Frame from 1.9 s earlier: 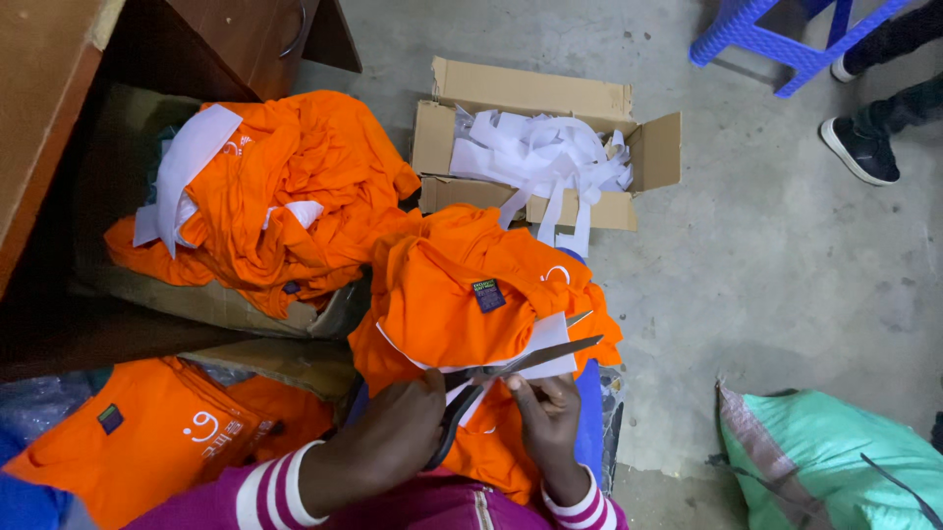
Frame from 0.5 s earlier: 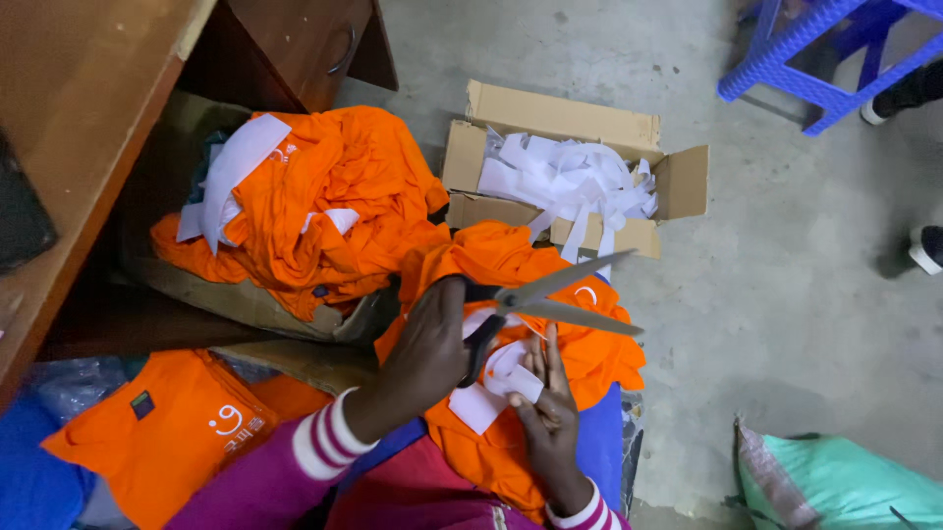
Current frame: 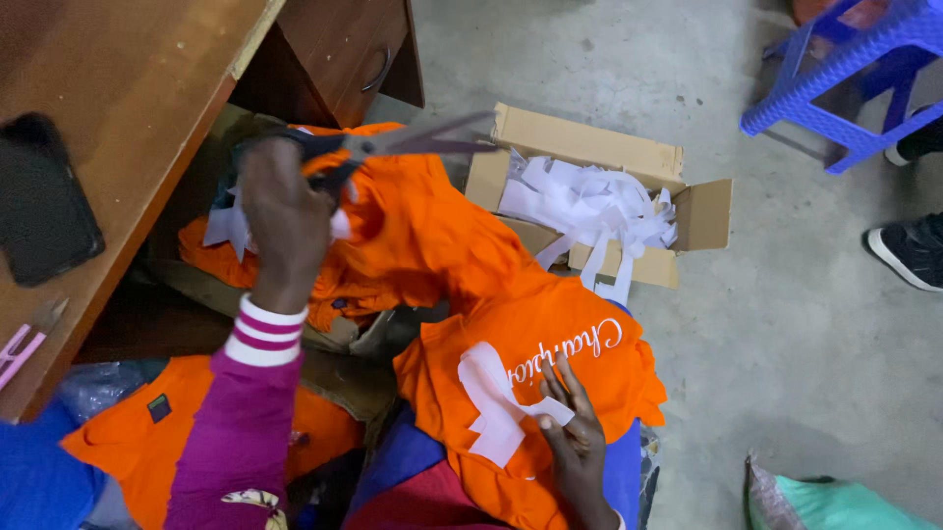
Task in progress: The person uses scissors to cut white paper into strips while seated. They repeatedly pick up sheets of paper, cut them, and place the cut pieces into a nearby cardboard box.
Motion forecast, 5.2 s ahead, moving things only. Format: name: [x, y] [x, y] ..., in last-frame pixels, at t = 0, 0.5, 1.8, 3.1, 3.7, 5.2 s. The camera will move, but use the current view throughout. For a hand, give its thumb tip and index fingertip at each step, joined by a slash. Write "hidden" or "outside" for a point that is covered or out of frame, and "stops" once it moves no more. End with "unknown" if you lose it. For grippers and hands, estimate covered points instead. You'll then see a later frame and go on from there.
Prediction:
black-handled scissors: [358, 147] [336, 206] [524, 329] [441, 200] [537, 302] [382, 304]
orange T-shirt: [413, 221] [331, 211] [333, 203] stops
orange T-shirt: [530, 375] [530, 375] [514, 341] [515, 288] [475, 308] [559, 290]
curved white paper strip: [494, 397] [565, 315] hidden hidden hidden hidden
white backing paper: hidden hidden hidden [528, 332] [615, 324] [527, 345]
left hand: [323, 198]/[311, 180] [320, 251]/[298, 232] [546, 404]/[523, 384] [471, 271]/[464, 257] [537, 366]/[523, 343] [400, 297]/[434, 282]
right hand: [546, 423]/[532, 406] [614, 324]/[603, 327] [626, 354]/[614, 333] [560, 357]/[561, 359] [632, 350]/[641, 341] [602, 424]/[588, 403]

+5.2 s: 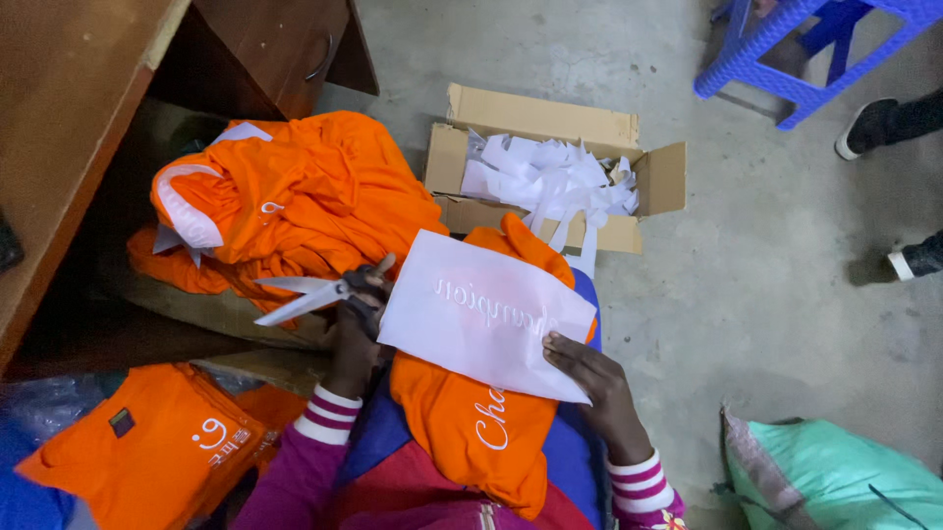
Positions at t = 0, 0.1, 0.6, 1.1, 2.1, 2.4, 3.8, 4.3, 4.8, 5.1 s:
black-handled scissors: [339, 289] [327, 283] [358, 231] [423, 236] [440, 412] [458, 395] [433, 321] [410, 305] [388, 274] [366, 251]
orange T-shirt: [516, 258] [514, 254] [511, 271] [500, 276] [457, 278] [459, 273] [507, 274] [509, 273] [509, 269] [510, 261]
white backing paper: [486, 314] [485, 312] [486, 300] [521, 298] [483, 285] [490, 284] [462, 300] [460, 298] [461, 299] [454, 294]
left hand: [357, 280]/[391, 263] [358, 276]/[391, 262] [409, 266]/[391, 259] [441, 289]/[431, 292] [443, 497]/[448, 504] [467, 473]/[455, 487] [460, 377]/[480, 382] [428, 349]/[455, 363] [402, 313]/[430, 324] [386, 288]/[406, 294]
right hand: [563, 381]/[547, 362] [569, 379]/[546, 361] [550, 383]/[545, 383] [537, 350]/[519, 335] [495, 333]/[479, 334] [500, 346]/[494, 352] [482, 377]/[485, 401] [487, 382]/[485, 394] [491, 383]/[492, 403] [495, 384]/[479, 397]

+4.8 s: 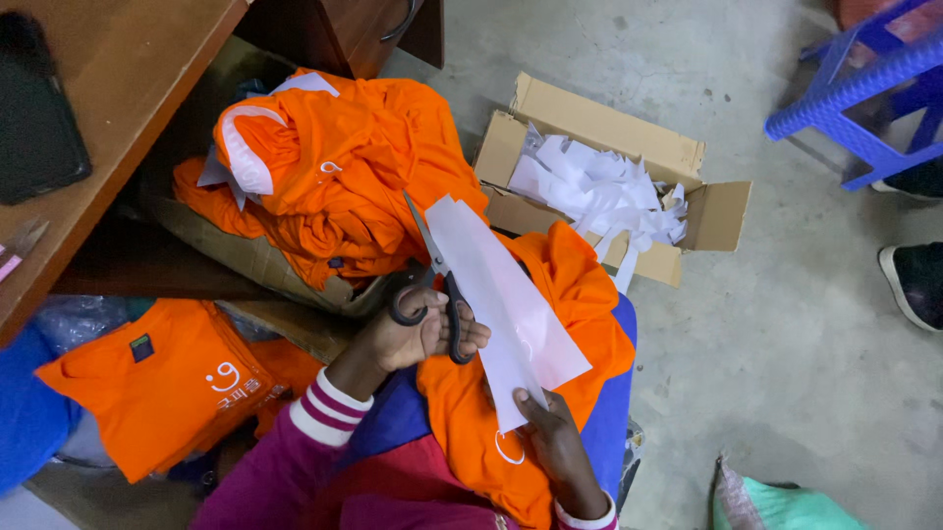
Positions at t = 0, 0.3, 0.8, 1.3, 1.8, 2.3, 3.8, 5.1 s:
black-handled scissors: [439, 266] [422, 237] [435, 166] [399, 182] [377, 212] [442, 329] [471, 427] [485, 363]
orange T-shirt: [560, 287] [564, 279] [534, 272] [540, 258] [541, 256] [536, 291] [505, 288] [510, 298]
white backing paper: [504, 306] [500, 300] [491, 289] [490, 300] [496, 301] [597, 326] [580, 284] [576, 330]
wide white paper strip: hidden hidden [579, 230] [582, 175] [572, 188] stops
left hand: [446, 309]/[470, 326] [433, 279]/[451, 290] [457, 212]/[440, 202] [435, 246]/[429, 231] [433, 265]/[421, 258] [482, 410]/[465, 366] [429, 500]/[410, 489] [428, 406]/[427, 389]
right hand: [519, 399]/[514, 419] [523, 401]/[502, 409] [616, 330]/[605, 341] [615, 212]/[614, 222] [617, 323]/[599, 314] [733, 258]/[734, 255] [610, 337]/[598, 355] [533, 412]/[549, 372]

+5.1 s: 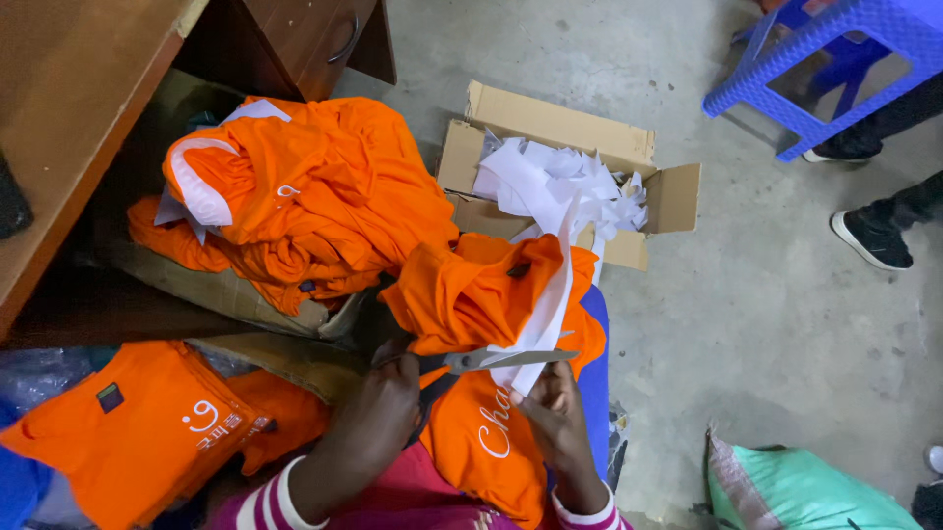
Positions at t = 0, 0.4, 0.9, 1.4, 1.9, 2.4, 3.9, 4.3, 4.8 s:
black-handled scissors: [464, 362] [450, 399] [469, 397] [474, 372] [478, 379] [476, 375] [501, 345] [504, 354] [491, 373]
white backing paper: [545, 317] [567, 312] [560, 320] [545, 333] [558, 349] [573, 320] [557, 342] [556, 346] [523, 371]
left hand: [413, 412]/[409, 396] [418, 449]/[407, 434] [438, 451]/[432, 455] [437, 417]/[436, 415] [434, 420]/[426, 411] [447, 433]/[434, 410] [464, 387]/[462, 384] [460, 402]/[462, 384] [449, 424]/[445, 426]
right hand: [514, 402]/[525, 361] [512, 390]/[508, 394] [497, 400]/[488, 408] [540, 385]/[542, 353] [583, 310]/[590, 316] [569, 336]/[559, 318] [508, 384]/[505, 378] [567, 362]/[568, 335] [517, 383]/[516, 382]

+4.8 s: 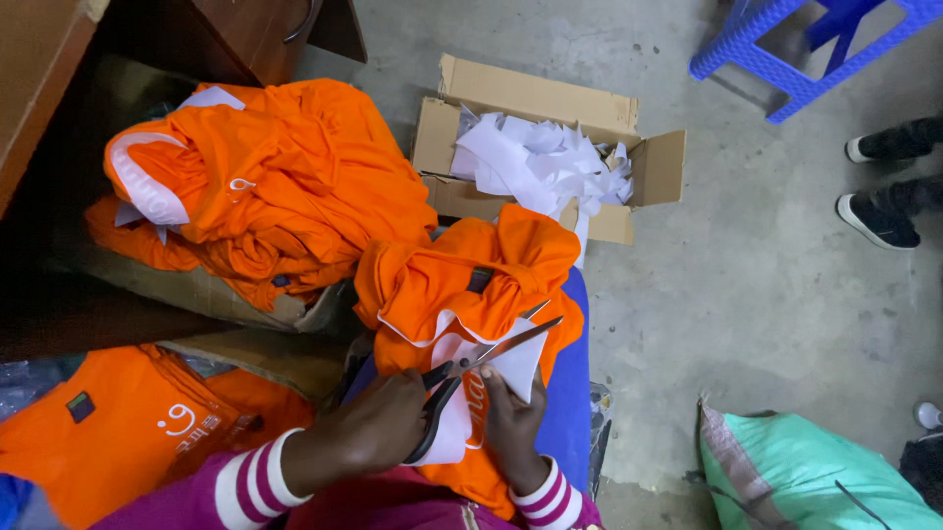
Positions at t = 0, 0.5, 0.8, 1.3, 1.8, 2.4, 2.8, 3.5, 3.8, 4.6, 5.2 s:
black-handled scissors: [463, 365] [459, 365] [466, 355] [487, 247] [227, 95] [222, 156] [224, 181] [424, 286] [410, 303] [517, 369] [477, 312]
orange T-shirt: [460, 283] [458, 285] [452, 284] [414, 273] [294, 186] [303, 189] [286, 188] stops
orange T-shirt: [479, 464] [479, 464] [479, 464] [479, 464] [479, 464] [479, 464] [479, 464] [480, 370] [476, 382] [521, 408] [508, 390]
white backing paper: [479, 371] [456, 389] [452, 390] [469, 356] [448, 335] [516, 160] [542, 125] [556, 124] stops
left hand: [420, 421]/[417, 423] [419, 414]/[420, 424] [432, 402]/[428, 405] [468, 281]/[451, 257] [203, 168]/[166, 127] [250, 186]/[219, 167] [265, 214]/[227, 214] [419, 343]/[404, 336] [425, 362]/[407, 356] [517, 454]/[511, 433] [485, 373]/[477, 354]
right hand: [487, 376]/[488, 374] [476, 376]/[475, 378] [471, 382]/[498, 344] [545, 344]/[544, 394] [536, 333]/[539, 314] [579, 186]/[564, 198] [586, 175]/[575, 192] [574, 315]/[567, 326] [581, 321]/[602, 297] [533, 358]/[541, 354] [491, 363]/[492, 360]

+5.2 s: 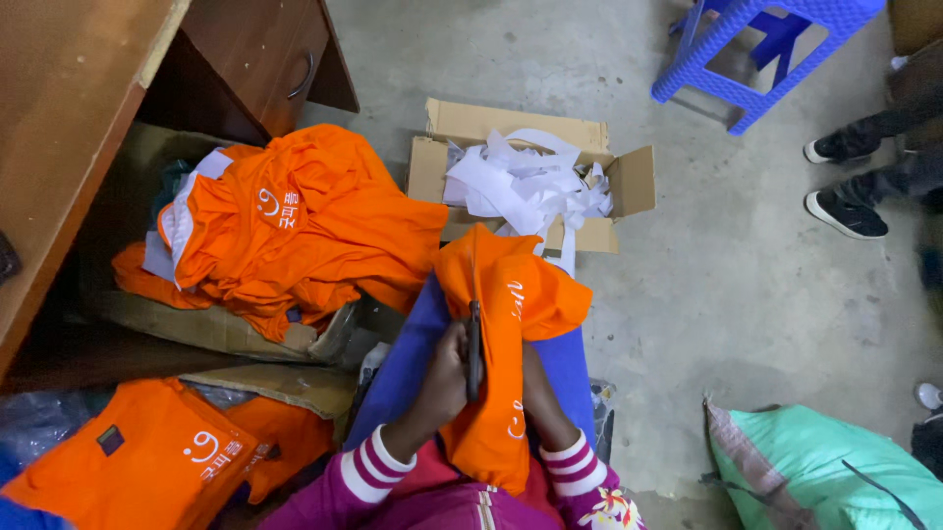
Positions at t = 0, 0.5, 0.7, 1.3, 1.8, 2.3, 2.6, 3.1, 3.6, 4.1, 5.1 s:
black-handled scissors: [476, 309] [497, 334] [487, 338] [454, 268] [450, 292] [404, 248] [390, 236] [312, 214] [312, 226] [325, 268] [326, 185]
orange T-shirt: [504, 339] [511, 342] [515, 340] [506, 345] [521, 370] [517, 396] [513, 381] [522, 348] [547, 413] [543, 296] [501, 363]
white embroidered backing sheet: hidden hidden [506, 359] [495, 393] [541, 258] [486, 303] [474, 287] [449, 292] [472, 311] [461, 308] [479, 302]
left hand: [488, 365]/[480, 347] [510, 412]/[517, 394] [504, 414]/[504, 397] [496, 337]/[486, 295] [484, 358]/[484, 347] [445, 295]/[435, 297] [457, 292]/[425, 303] [380, 259]/[374, 244] [393, 274]/[384, 242] [399, 300]/[386, 295] [387, 251]/[374, 234]
right hand: [493, 357]/[493, 355] [525, 338]/[519, 322] [549, 340]/[552, 325] [521, 351]/[481, 350] [556, 310]/[566, 298] [531, 328]/[525, 314] [477, 386]/[484, 354] [527, 394]/[536, 387] [576, 325]/[587, 367] [540, 413]/[511, 367] [578, 356]/[565, 376]

